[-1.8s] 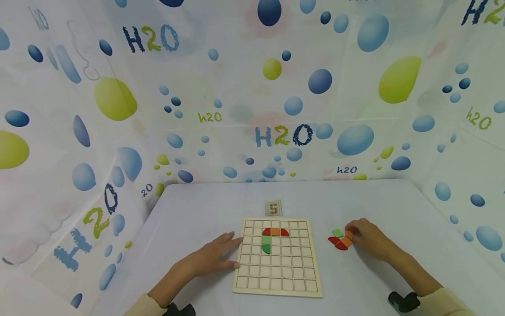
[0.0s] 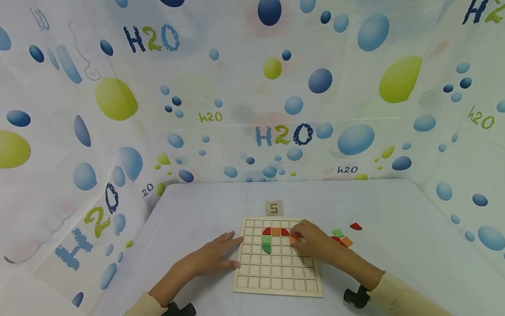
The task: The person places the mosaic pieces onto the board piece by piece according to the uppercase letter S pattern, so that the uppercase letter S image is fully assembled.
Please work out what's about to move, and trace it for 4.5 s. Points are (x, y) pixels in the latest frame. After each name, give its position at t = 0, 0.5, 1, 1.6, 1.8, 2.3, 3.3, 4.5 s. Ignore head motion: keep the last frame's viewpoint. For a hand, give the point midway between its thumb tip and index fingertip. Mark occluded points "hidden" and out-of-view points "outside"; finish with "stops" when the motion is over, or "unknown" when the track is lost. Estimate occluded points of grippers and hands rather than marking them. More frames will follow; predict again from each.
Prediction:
orange square tile: (294, 240) (278, 248) stops
right hand: (286, 241) (269, 252) (267, 253) (267, 254) (267, 254) (305, 229) (346, 228) (345, 228)

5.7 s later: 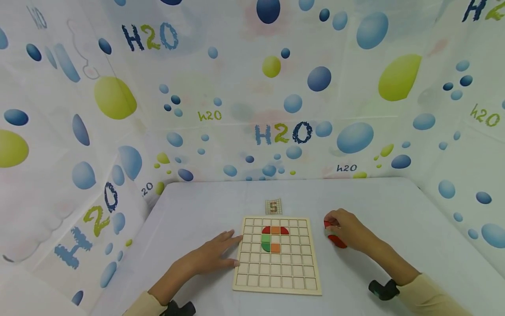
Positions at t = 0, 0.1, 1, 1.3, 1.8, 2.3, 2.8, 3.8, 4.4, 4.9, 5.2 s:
red quarter-circle tile: (328, 223) (322, 226) (286, 247) stops
light green square tile: (337, 231) (337, 231) (337, 231) (337, 231) (337, 231) (337, 231) (337, 231) (335, 230) (334, 229) (331, 229) (325, 229)
right hand: (319, 227) (312, 229) (277, 250) (276, 253) (279, 250) (318, 220) (334, 232) (328, 231) (326, 230) (322, 229) (317, 230)

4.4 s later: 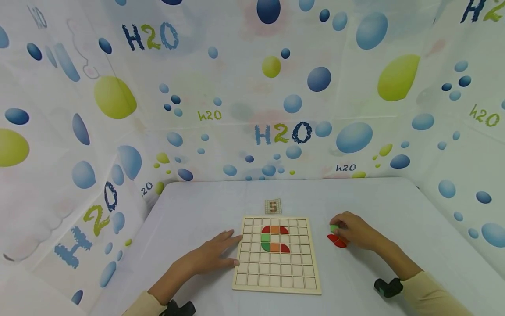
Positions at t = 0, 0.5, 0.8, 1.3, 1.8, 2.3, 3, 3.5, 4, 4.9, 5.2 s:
light green square tile: (334, 228) (331, 228) (325, 229) (303, 245) (296, 255) (282, 262) (284, 260) stops
right hand: (326, 230) (322, 228) (316, 230) (294, 247) (284, 258) (276, 265) (277, 264) (277, 264) (295, 249) (329, 243) (323, 240)

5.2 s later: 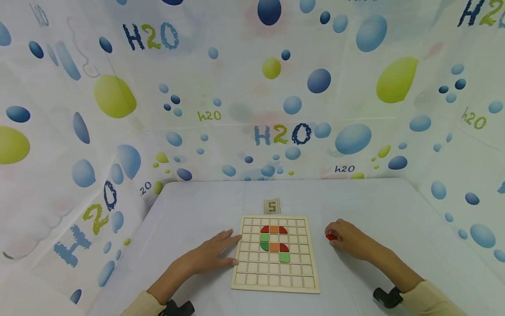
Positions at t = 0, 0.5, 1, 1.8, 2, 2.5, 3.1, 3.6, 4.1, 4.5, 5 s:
red quarter-circle tile: (331, 237) (330, 238) (329, 239) (328, 240) (328, 239) (311, 245) (289, 264) (286, 268) stops
right hand: (321, 240) (319, 241) (320, 242) (320, 245) (319, 245) (303, 250) (279, 271) stops

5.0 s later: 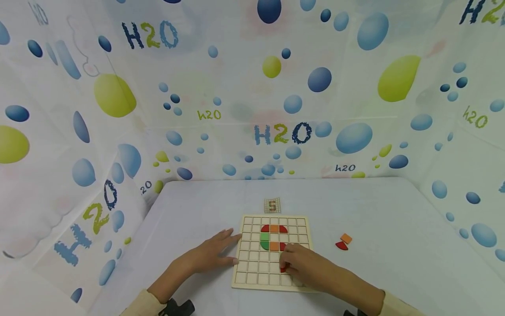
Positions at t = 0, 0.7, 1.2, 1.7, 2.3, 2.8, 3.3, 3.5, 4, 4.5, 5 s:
orange square tile: (346, 239) (346, 239) (346, 239) (345, 238) (344, 237) (343, 235) (344, 235) (343, 233) (314, 240) (287, 258) (277, 265)
right hand: (278, 272) (290, 258) (332, 230) (339, 240) (337, 239) (335, 237) (335, 237) (333, 234) (307, 242) (279, 259) (268, 267)

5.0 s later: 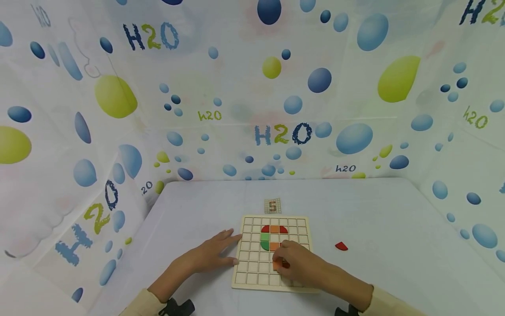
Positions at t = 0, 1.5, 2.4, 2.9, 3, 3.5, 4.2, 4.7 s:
red quarter-circle tile: (342, 247) (342, 247) (342, 247) (339, 245) (339, 245) (337, 244) (315, 243) (285, 253)
right hand: (268, 267) (266, 271) (331, 247) (333, 249) (332, 248) (328, 248) (306, 247) (277, 257)

